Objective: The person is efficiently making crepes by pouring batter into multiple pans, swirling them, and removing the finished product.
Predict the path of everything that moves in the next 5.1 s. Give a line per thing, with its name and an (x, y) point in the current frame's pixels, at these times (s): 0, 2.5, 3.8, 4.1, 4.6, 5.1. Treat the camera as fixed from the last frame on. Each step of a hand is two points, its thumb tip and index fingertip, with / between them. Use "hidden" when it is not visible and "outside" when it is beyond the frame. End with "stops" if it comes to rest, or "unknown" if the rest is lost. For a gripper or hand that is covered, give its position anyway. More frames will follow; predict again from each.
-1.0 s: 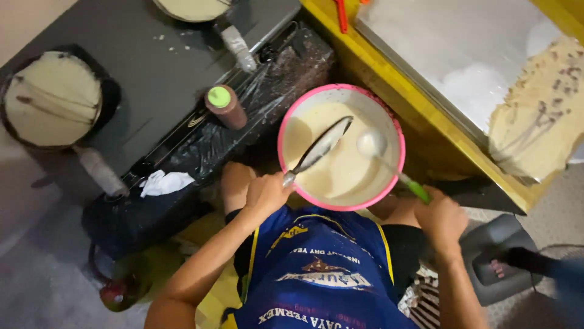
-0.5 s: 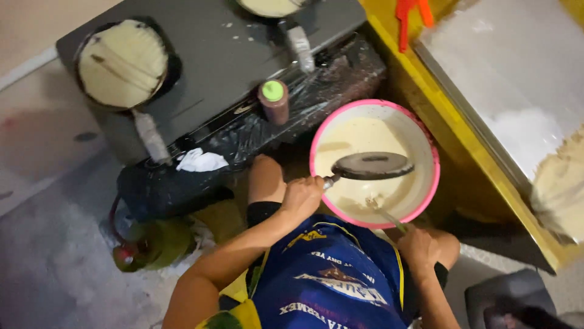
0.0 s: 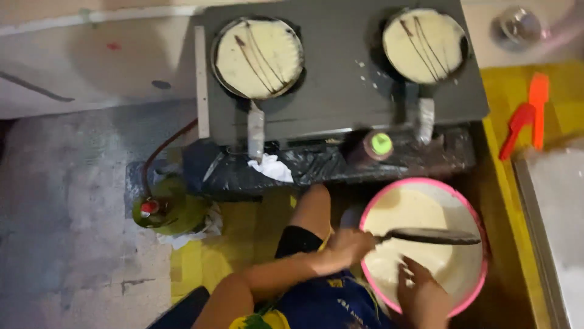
black frying pan with wrapped handle: (433, 237) hidden (252, 63) stops
black frying pan with wrapped handle: (258, 58) outside (325, 161) (411, 245) (441, 271) (290, 123)
ladle with green handle: hidden (423, 320) (423, 320) (423, 320) (423, 320) (430, 310)
chocolate squeeze bottle with green cap: (370, 150) (370, 150) (399, 194) (453, 294) outside (392, 176)
crepe with chocolate stripes: (259, 58) outside hidden outside stops
left hand: (370, 246)/(363, 247) (338, 248)/(331, 239) (305, 237)/(295, 244) (363, 285)/(347, 285) (390, 307)/(371, 305) (296, 227)/(288, 229)
right hand: (398, 267)/(400, 258) outside (385, 191)/(412, 176) (427, 302)/(448, 275) outside (371, 180)/(387, 165)

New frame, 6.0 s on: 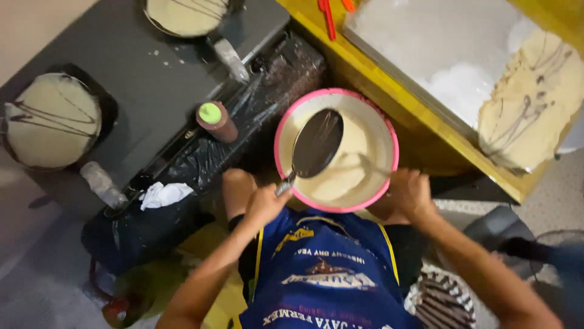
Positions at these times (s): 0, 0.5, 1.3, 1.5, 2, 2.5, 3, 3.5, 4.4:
black frying pan with wrapped handle: (318, 143) (321, 129) (318, 122) (324, 108) (345, 145) (359, 140) (349, 137) (343, 141) (345, 141)
ladle with green handle: (372, 167) (383, 159) (367, 126) (372, 143) (372, 149) (386, 151) (394, 147) (370, 189) (374, 151)
left hand: (292, 190)/(276, 200) (294, 169)/(285, 179) (306, 180)/(309, 194) (320, 177)/(320, 187) (326, 177)/(315, 189) (325, 196)/(318, 202) (317, 194)/(310, 203) (290, 191)/(274, 191) (312, 188)/(307, 201)
right hand: (394, 188)/(397, 184) (427, 190)/(422, 172) (416, 166)/(407, 143) (423, 185)/(412, 160) (403, 181)/(404, 164) (420, 191)/(423, 172) (415, 187)/(425, 170) (388, 206)/(386, 194) (394, 189)/(400, 171)

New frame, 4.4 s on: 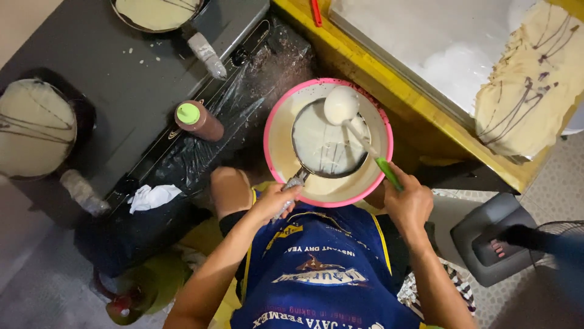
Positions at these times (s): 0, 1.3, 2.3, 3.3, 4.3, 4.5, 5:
black frying pan with wrapped handle: (330, 138) (308, 132) outside (162, 2) stops
black frying pan with wrapped handle: (158, 8) (158, 8) outside outside (112, 151) (174, 146) (326, 152)
ladle with green handle: (365, 144) (356, 192) (363, 195) stops
chocolate squeeze bottle with green cap: (200, 121) (200, 121) (200, 121) (200, 121) (195, 119) (254, 125) (377, 179)
crepe with chocolate stripes: (158, 8) (158, 8) outside (552, 47) hidden hidden (551, 38)
left hand: (300, 186)/(296, 199) (272, 182)/(259, 188) (201, 34)/(217, 46) (328, 172)/(329, 191) (175, 231)/(175, 235) (208, 222)/(206, 236) (309, 211)/(302, 218)
right hand: (385, 184)/(391, 165) (355, 195)/(371, 176) (412, 84)/(391, 78) (578, 96)/outside (180, 135)/(191, 103) (238, 128)/(257, 92) (352, 194)/(363, 162)

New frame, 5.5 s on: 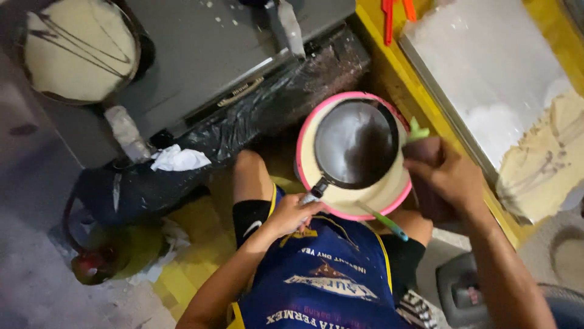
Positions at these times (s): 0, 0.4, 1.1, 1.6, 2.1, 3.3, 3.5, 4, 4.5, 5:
black frying pan with wrapped handle: (357, 143) (104, 95) (347, 142) (358, 135) (363, 121) (394, 158) (402, 155) (411, 160) (376, 147) (379, 147)
ladle with green handle: (380, 218) (379, 209) (378, 195) (422, 185) (409, 154) (402, 167) (424, 164) (427, 160) (428, 164) (373, 205)
chocolate squeeze bottle with green cap: (427, 175) (267, 92) stops
left hand: (323, 203)/(323, 211) (208, 199)/(203, 201) (314, 183)/(293, 196) (316, 168)/(296, 171) (327, 151)/(318, 168) (357, 181)/(342, 189) (347, 191)/(334, 195) (352, 210)/(345, 218) (329, 188)/(317, 193) (316, 185)/(304, 178)
right hand: (405, 161)/(429, 148) (252, 108)/(269, 79) (402, 208)/(401, 203) (454, 220)/(454, 205) (441, 202)/(444, 179) (427, 207)/(432, 190) (442, 207)/(452, 188) (459, 210)/(463, 188) (445, 205)/(457, 190) (389, 229)/(386, 215)

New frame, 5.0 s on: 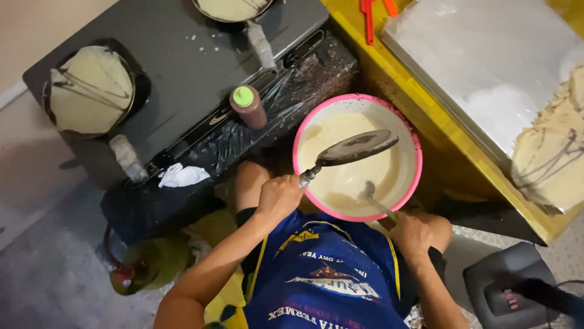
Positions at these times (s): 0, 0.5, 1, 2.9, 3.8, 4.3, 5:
black frying pan with wrapped handle: (89, 91) (89, 91) (96, 91) outside (167, 146) (321, 160) (365, 164)
black frying pan with wrapped handle: (358, 147) (341, 142) (319, 146) hidden (97, 96) stops
ladle with green handle: (381, 207) (372, 208) hidden (394, 218) stops
chocolate squeeze bottle with green cap: (248, 108) (248, 108) (248, 108) (248, 108) (257, 115) (374, 188) (425, 203)
crepe with chocolate stripes: (89, 90) (89, 90) (95, 90) outside outside outside outside
left hand: (307, 190)/(294, 184) (295, 185)/(294, 185) (243, 184)/(244, 185) (301, 193)/(300, 212) (224, 221)/(217, 218) (304, 225)/(294, 220) (334, 225)/(325, 223)
right hand: (395, 230)/(392, 216) (367, 214)/(381, 201) (105, 148)/(106, 153) outside (245, 137)/(273, 93) (352, 208)/(352, 164) (400, 209)/(420, 175)

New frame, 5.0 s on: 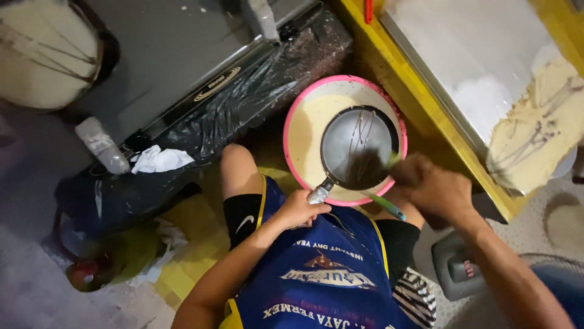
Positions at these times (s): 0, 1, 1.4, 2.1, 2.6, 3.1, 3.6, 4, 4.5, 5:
black frying pan with wrapped handle: (360, 148) (328, 138) (343, 134) (336, 114) (338, 113) (363, 139) (370, 142) (390, 151) (342, 128) (350, 133)
ladle with green handle: (379, 200) (364, 190) (419, 174) (402, 147) (412, 137) (405, 146) (433, 151) (426, 148) (416, 163) (379, 191)
chocolate squeeze bottle with green cap: (420, 187) (238, 87) stops
left hand: (330, 209)/(319, 207) (302, 197)/(278, 199) (302, 173)/(282, 173) (314, 151)/(303, 164) (319, 173)/(320, 182) (342, 161)/(329, 175) (332, 189)/(323, 194) (351, 206)/(342, 210) (311, 180)/(294, 175) (300, 169)/(290, 162)
right hand: (398, 194)/(416, 160) (380, 205)/(381, 205) (437, 192)/(433, 191) (424, 189)/(427, 168) (439, 179)/(434, 159) (420, 189)/(428, 168) (442, 198)/(450, 178) (444, 193)/(444, 173) (423, 198)/(432, 186) (380, 210)/(373, 200)

